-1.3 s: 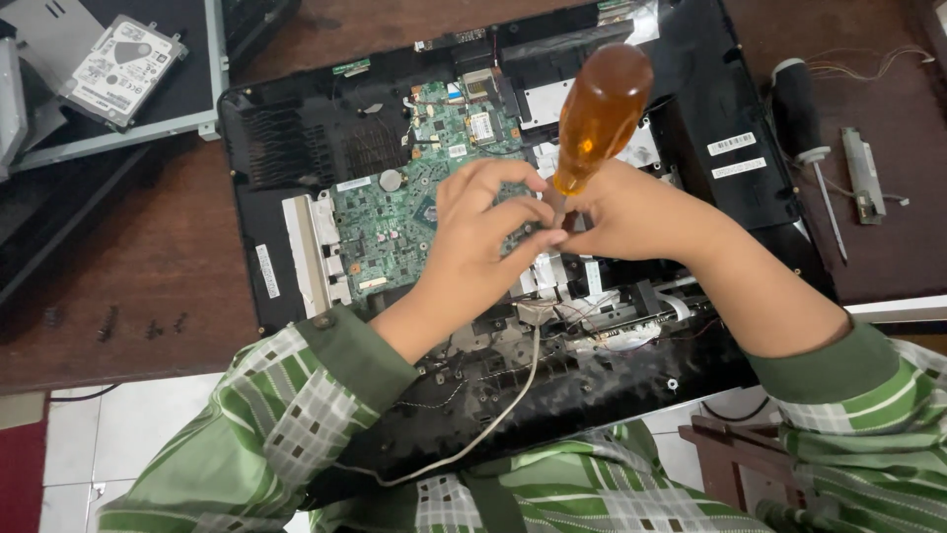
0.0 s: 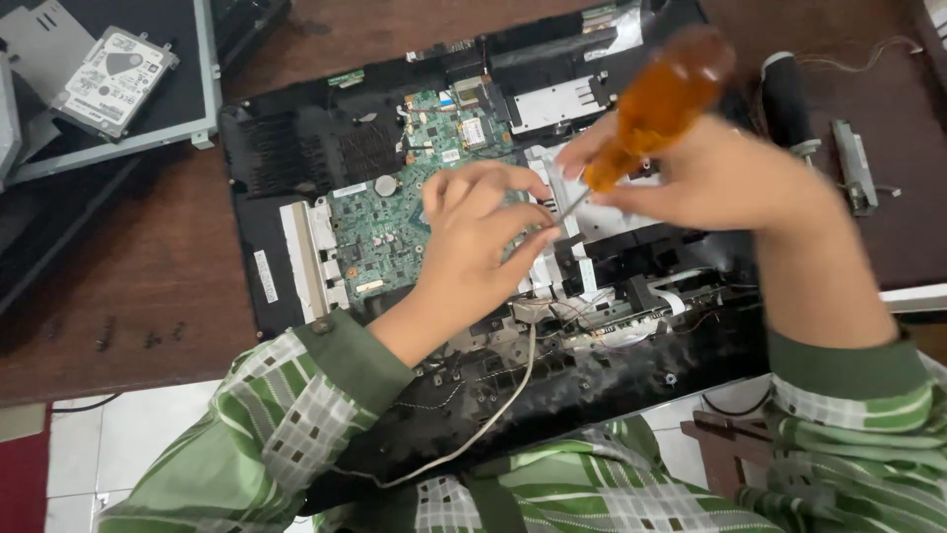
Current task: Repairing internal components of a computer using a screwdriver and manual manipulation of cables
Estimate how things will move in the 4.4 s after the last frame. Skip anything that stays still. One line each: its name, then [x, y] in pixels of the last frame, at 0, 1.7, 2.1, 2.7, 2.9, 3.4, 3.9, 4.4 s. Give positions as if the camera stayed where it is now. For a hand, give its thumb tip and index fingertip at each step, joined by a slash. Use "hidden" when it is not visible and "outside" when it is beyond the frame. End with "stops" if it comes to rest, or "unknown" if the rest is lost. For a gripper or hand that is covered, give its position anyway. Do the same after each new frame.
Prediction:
orange-handled screwdriver: [633, 136] hidden [669, 137] [860, 54] [754, 63] [625, 152] [507, 369] [517, 341]
open black computer chassis with motherboard: [518, 264] [518, 264] [518, 264] [501, 252] [529, 250] [512, 256] [515, 254] [511, 263]
left hand: [558, 226]/[545, 231] [539, 218]/[556, 204] [479, 296]/[499, 269] [435, 461]/[430, 417] [441, 460]/[428, 415] [419, 462]/[399, 422] [397, 462]/[394, 429] [399, 464]/[388, 444]

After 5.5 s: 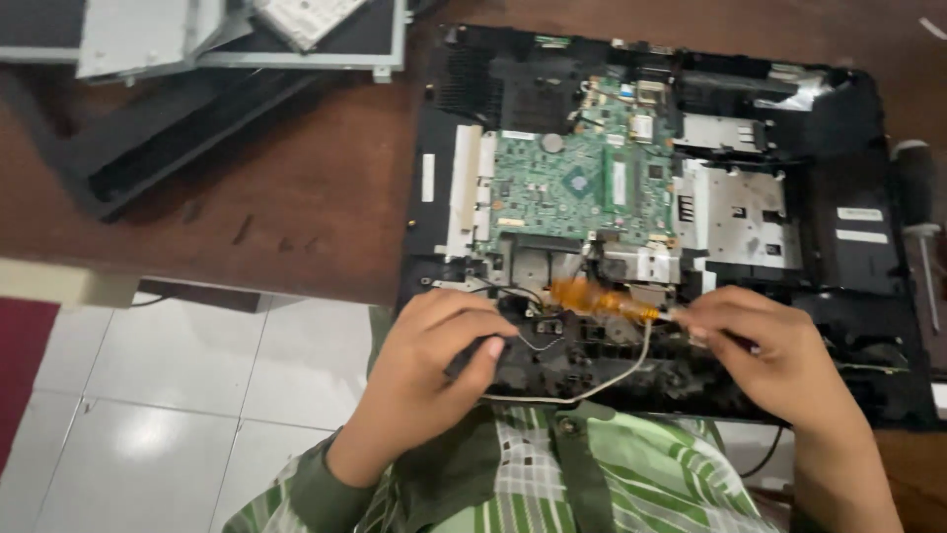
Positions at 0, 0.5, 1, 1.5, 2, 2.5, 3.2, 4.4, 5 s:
orange-handled screwdriver: [624, 306] [616, 314] [841, 177] [780, 187] [722, 213] [717, 222] [738, 216] hidden [721, 99]
left hand: [495, 339]/[513, 332] [500, 332]/[513, 326] [499, 334]/[513, 325] [501, 335]/[515, 326] [500, 335]/[515, 326] [511, 340]/[523, 330] [497, 341]/[511, 332] [544, 393]/[547, 400] [564, 407]/[526, 424]
right hand: [706, 328]/[676, 315] [701, 333]/[670, 325] [890, 262]/[873, 223] [846, 248]/[830, 223] [789, 264]/[772, 246] [770, 272]/[763, 256] [787, 258]/[782, 241] outside/[939, 139] [556, 108]/[544, 107]

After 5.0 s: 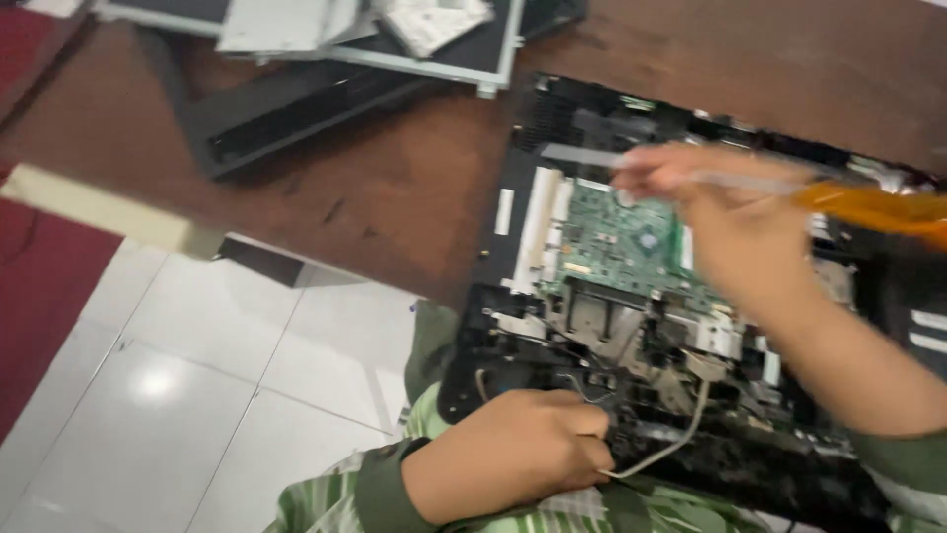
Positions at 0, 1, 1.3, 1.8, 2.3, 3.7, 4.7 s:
orange-handled screwdriver: [836, 200] [576, 223] [802, 242] outside outside [755, 286] [756, 291]
open black computer chassis with motherboard: [718, 296] [704, 295] [690, 273] stops
left hand: [614, 467]/[572, 477] [594, 467]/[613, 442] [565, 363]/[583, 358] [654, 272]/[656, 232] [627, 277]/[643, 266] [357, 244]/[373, 241] [372, 159]/[368, 173]
right hand: [659, 175]/[646, 172] [465, 221]/[451, 219] [643, 216]/[621, 218] [838, 280]/[794, 266] [802, 301]/[760, 286] [754, 280]/[731, 276] [743, 286]/[714, 283]

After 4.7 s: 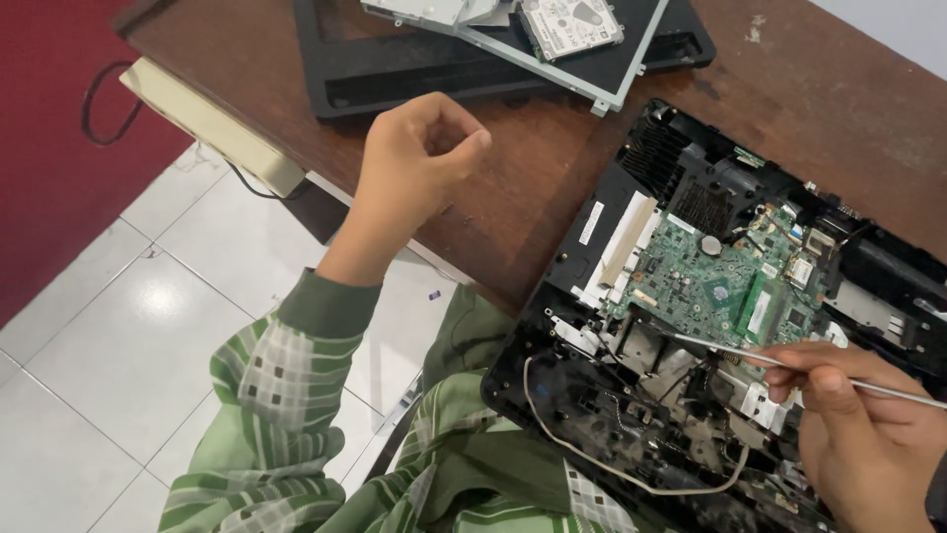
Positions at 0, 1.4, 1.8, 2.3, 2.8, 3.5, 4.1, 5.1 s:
orange-handled screwdriver: [829, 375] [791, 359] [789, 362] [789, 363] [785, 363] [792, 366] [797, 365] [791, 388]
left hand: [482, 139]/[475, 151] [434, 215]/[437, 218] [427, 214]/[434, 215] [418, 209]/[414, 186] [421, 211]/[424, 185] [420, 217]/[428, 221] [425, 215]/[433, 217] [644, 362]/[640, 341]
right hand: [818, 366]/[782, 355] [803, 361]/[776, 349] [801, 366]/[775, 351] [798, 363]/[773, 350] [793, 362]/[770, 348] [797, 364]/[769, 353] [796, 359]/[769, 351] [799, 387]/[768, 377]

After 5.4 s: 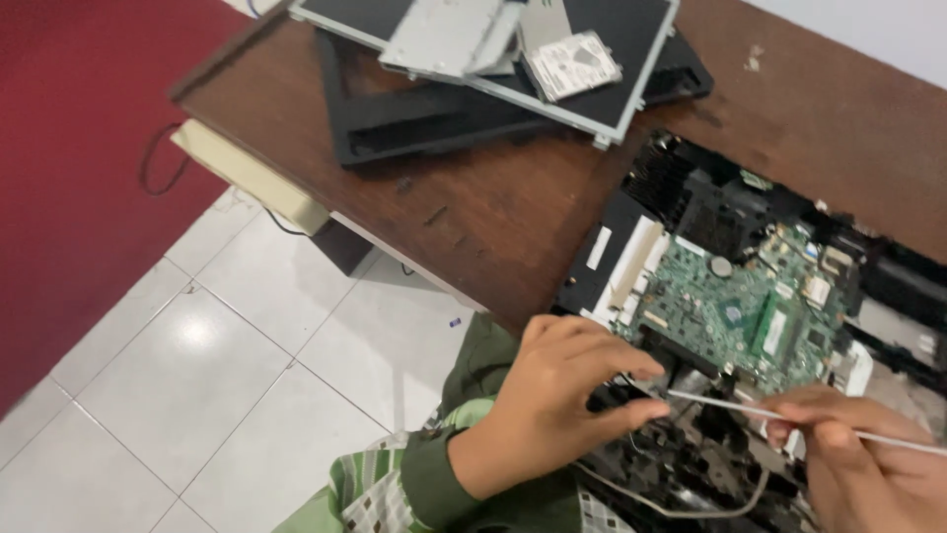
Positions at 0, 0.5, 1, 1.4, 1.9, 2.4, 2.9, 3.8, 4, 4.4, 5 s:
orange-handled screwdriver: [821, 423] [902, 431] outside outside outside outside outside outside outside [917, 185] outside
open black computer chassis with motherboard: [755, 355] [755, 355] [755, 355] [747, 399] [758, 401] [760, 401] [765, 402] [771, 400] [769, 397] [769, 393] [788, 397]
small screw: [663, 391] [704, 376] [904, 278] [904, 299] [850, 294] [801, 254] [794, 262] hidden hidden hidden hidden
left hand: [663, 410]/[656, 375] [708, 385]/[697, 330] [823, 187]/[836, 187] [790, 186]/[743, 194] [790, 188]/[740, 205] [788, 188]/[743, 206] [789, 186]/[745, 202] [793, 185]/[746, 205] [793, 182]/[748, 202] [796, 180]/[746, 201] [791, 191]/[756, 203]
right hand: [824, 419]/[789, 406] [906, 428]/[856, 414] outside outside outside [923, 257]/[861, 267] [894, 265]/[843, 276] [881, 264]/[838, 275] [858, 259]/[834, 264] [813, 234]/[837, 263] [814, 244]/[812, 250]

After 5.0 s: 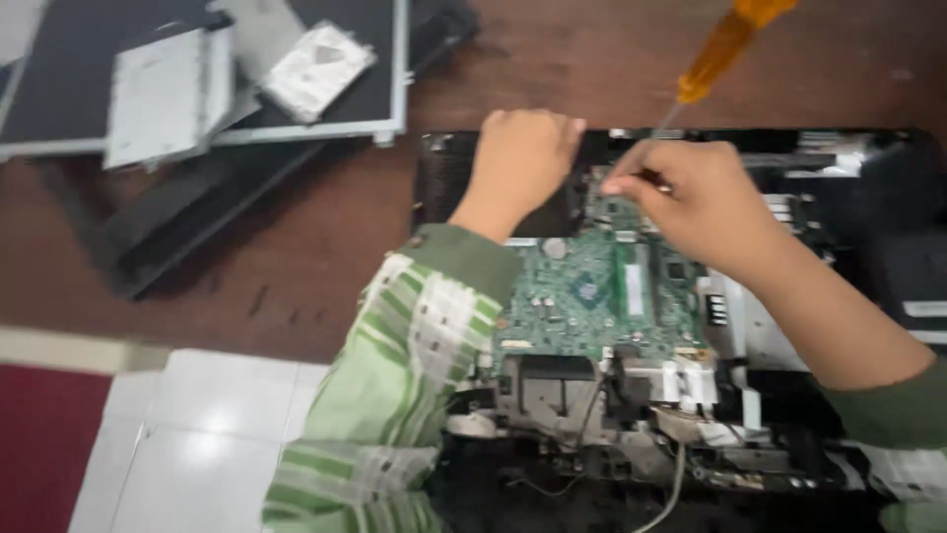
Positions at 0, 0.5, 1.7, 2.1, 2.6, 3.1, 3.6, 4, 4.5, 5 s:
orange-handled screwdriver: [704, 71] [711, 61] [672, 76] [656, 71] [638, 73] [648, 72] [631, 74] [643, 73] [662, 84] [630, 81]
left hand: [579, 122]/[559, 144] [588, 116]/[570, 140] [662, 128]/[638, 135] [641, 120]/[628, 151] [628, 118]/[625, 143] [643, 119]/[623, 143] [630, 120]/[629, 144] [628, 120]/[632, 145] [634, 127]/[639, 148] [156, 158]/[147, 146]
right hand: [609, 184]/[613, 187] [622, 172]/[612, 183] [608, 182]/[622, 183] [609, 183]/[622, 192] [607, 184]/[610, 188] [612, 182]/[614, 184] [606, 185]/[615, 202] [604, 188]/[602, 185] [603, 184]/[636, 204] [586, 196]/[602, 195]

